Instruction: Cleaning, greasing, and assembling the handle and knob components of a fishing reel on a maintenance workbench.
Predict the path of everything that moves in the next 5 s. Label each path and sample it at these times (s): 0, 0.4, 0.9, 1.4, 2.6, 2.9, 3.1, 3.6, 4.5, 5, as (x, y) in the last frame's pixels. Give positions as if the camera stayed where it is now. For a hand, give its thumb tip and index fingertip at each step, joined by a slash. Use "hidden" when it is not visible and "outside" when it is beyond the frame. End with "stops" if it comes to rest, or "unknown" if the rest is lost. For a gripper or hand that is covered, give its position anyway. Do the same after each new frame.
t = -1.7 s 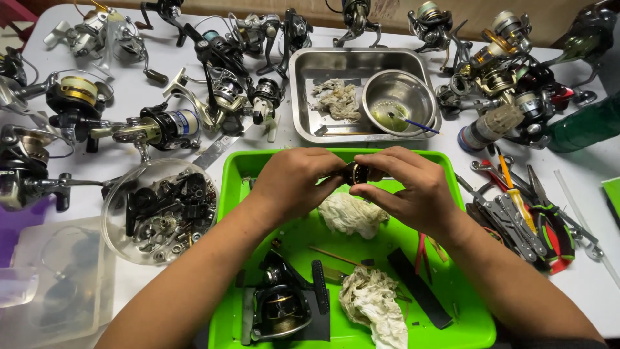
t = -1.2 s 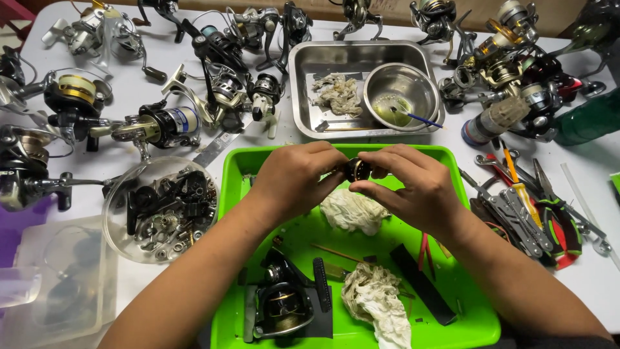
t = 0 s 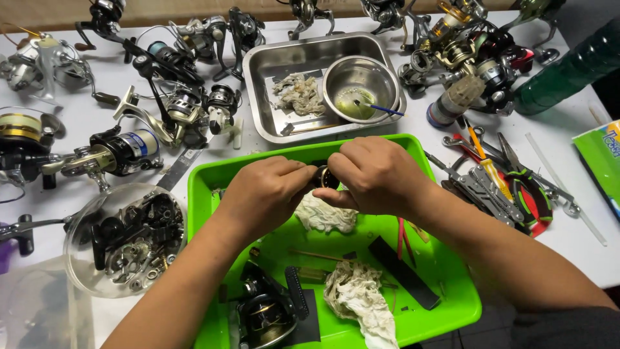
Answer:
gold reel handle with black knob: (320, 177) (311, 171) (294, 168) (295, 178) (289, 179) (294, 182) (295, 184) (295, 185) (265, 193) (260, 193)
silver folding multitool: (486, 192) (486, 192) (486, 192) (474, 187) (413, 192) (392, 194) (387, 200) (382, 200) (384, 203) (376, 213)
left hand: (309, 179)/(311, 178) (316, 180)/(322, 159) (306, 181)/(306, 162) (321, 180)/(323, 161) (326, 182)/(295, 178) (334, 211)/(293, 178) (337, 211)/(291, 181) (337, 209)/(294, 180) (329, 203)/(294, 184) (290, 179)/(300, 189)
right hand: (316, 191)/(346, 172) (299, 178)/(337, 166) (485, 125)/(495, 79) (460, 200)/(476, 166) (397, 220)/(394, 171) (388, 225)/(359, 191) (382, 237)/(351, 204) (378, 234)/(345, 204) (379, 235)/(345, 206) (373, 250)/(340, 215)

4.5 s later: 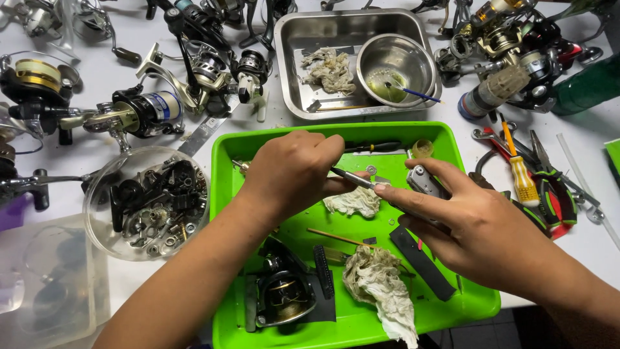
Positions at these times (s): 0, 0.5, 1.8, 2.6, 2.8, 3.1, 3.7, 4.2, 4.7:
gold reel handle with black knob: (291, 170) (288, 170) (285, 166) (339, 144) (334, 143) (345, 140) (364, 140) stops
silver folding multitool: (422, 190) (413, 199) (411, 207) (508, 170) (492, 168) (488, 167) (504, 182) stops
left hand: (355, 186)/(323, 163) (320, 158)/(330, 169) (332, 140)/(314, 167) (362, 156)/(354, 120) (359, 160)/(353, 112) (361, 158)/(364, 91) (366, 164)/(377, 112) (359, 146)/(362, 137) (358, 154)/(348, 149)
right hand: (409, 223)/(379, 189) (402, 238)/(372, 199) (392, 236)/(365, 197) (495, 177)/(527, 141) (475, 179)/(500, 151) (479, 179)/(498, 159) (378, 165)/(370, 150) (398, 139)/(378, 123) (515, 126)/(451, 72)

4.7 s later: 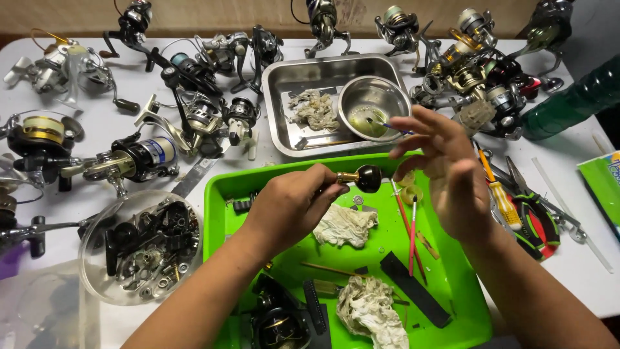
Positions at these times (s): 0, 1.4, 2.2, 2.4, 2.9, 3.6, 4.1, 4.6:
gold reel handle with black knob: (349, 177) (346, 178) (343, 179) (343, 178) (340, 173) (344, 175) (349, 180) (376, 190)
left hand: (340, 190)/(331, 186) (336, 186)/(328, 185) (333, 187)/(322, 186) (333, 185)/(322, 187) (327, 184)/(323, 184) (330, 187)/(329, 184) (333, 190)/(334, 188) (340, 198)/(342, 186)
right hand: (468, 166)/(415, 116) (450, 241)/(458, 159) (361, 185)/(349, 167) (355, 197)/(351, 170) (359, 191)/(362, 157) (441, 176)/(402, 113) (432, 203)/(418, 129) (395, 192)/(394, 181)

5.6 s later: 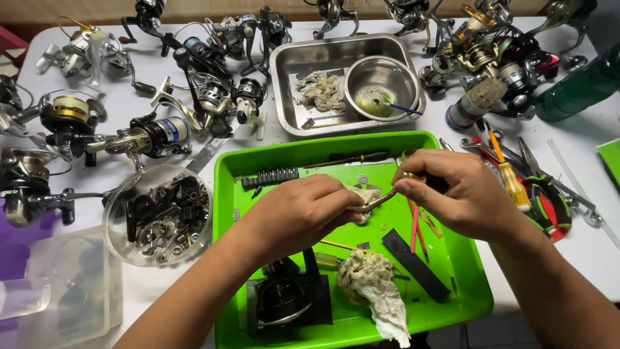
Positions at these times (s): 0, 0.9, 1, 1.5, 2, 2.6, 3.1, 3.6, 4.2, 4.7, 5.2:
gold reel handle with black knob: (387, 196) (357, 205) (356, 204) (355, 193) (353, 142) (328, 136) (300, 127) (290, 117) (318, 140) (333, 154) (337, 155)
thin wooden stick: (349, 248) (349, 248) (349, 248) (349, 248) (349, 248) (349, 248) (332, 242) (435, 94) (400, 88) (430, 60) (410, 162)
left hand: (361, 218)/(355, 206) (340, 207)/(321, 206) (340, 207)/(321, 206) (328, 195)/(320, 191) (338, 136)/(364, 120) (331, 148)/(337, 161) (297, 138)/(318, 142) (293, 124)/(309, 107) (324, 151)/(332, 125) (332, 169)/(343, 140) (335, 170)/(347, 143)
right hand: (399, 187)/(398, 188) (365, 211)/(372, 206) (364, 210)/(372, 208) (362, 205)/(369, 196) (376, 149)/(371, 151) (361, 222)/(364, 219) (340, 252)/(352, 242) (417, 113)/(415, 99) (397, 98)/(392, 91) (422, 66)/(419, 62) (397, 165)/(394, 158)

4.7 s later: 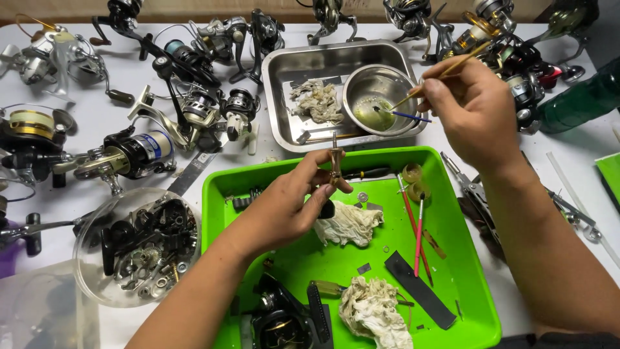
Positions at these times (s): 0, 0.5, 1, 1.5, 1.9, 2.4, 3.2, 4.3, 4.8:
thin wooden stick: (438, 78) (426, 201) (405, 218) (397, 221) (414, 214) (411, 231) (417, 232) (403, 234) (401, 230)
right hand: (429, 83)/(425, 78) (409, 200)/(407, 194) (389, 214)/(391, 206) (372, 208)/(375, 211) (387, 206)/(386, 206) (378, 215)/(377, 218) (387, 218)/(388, 219) (377, 218)/(376, 221) (374, 214)/(374, 215)

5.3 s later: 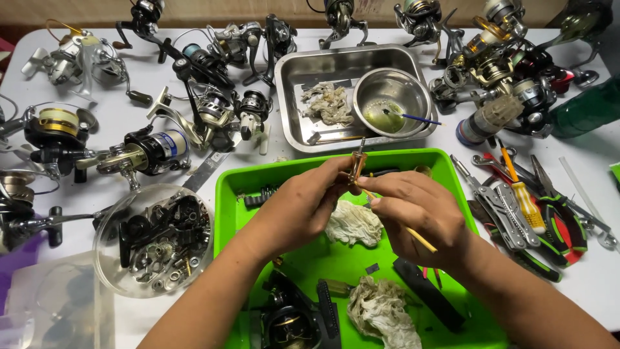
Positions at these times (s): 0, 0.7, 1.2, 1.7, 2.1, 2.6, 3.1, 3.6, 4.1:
gold reel handle with black knob: (353, 176) (330, 161) (301, 144) (292, 141) (295, 141) (315, 174) (300, 222) (295, 209) (286, 238)
thin wooden stick: (397, 218) (439, 136) (380, 85) (308, 72) (301, 51) (349, 69) (361, 237) (365, 247) (365, 247)
small stained crumpled rag: (328, 104) (328, 104) (328, 104) (315, 103) (311, 101) (314, 110) stops
left hand: (341, 189)/(362, 165) (337, 175)/(334, 145) (304, 148)/(297, 121) (302, 150)/(293, 128) (304, 151)/(297, 128) (309, 188)/(319, 162) (290, 235)/(296, 213) (265, 230)/(290, 203) (216, 231)/(190, 167)
right hand: (372, 205)/(369, 208) (434, 142)/(432, 136) (366, 95)/(357, 95) (310, 80)/(311, 83) (301, 64)/(311, 68) (347, 81)/(354, 89) (364, 233)/(358, 201) (399, 231)/(397, 202) (499, 207)/(512, 157)

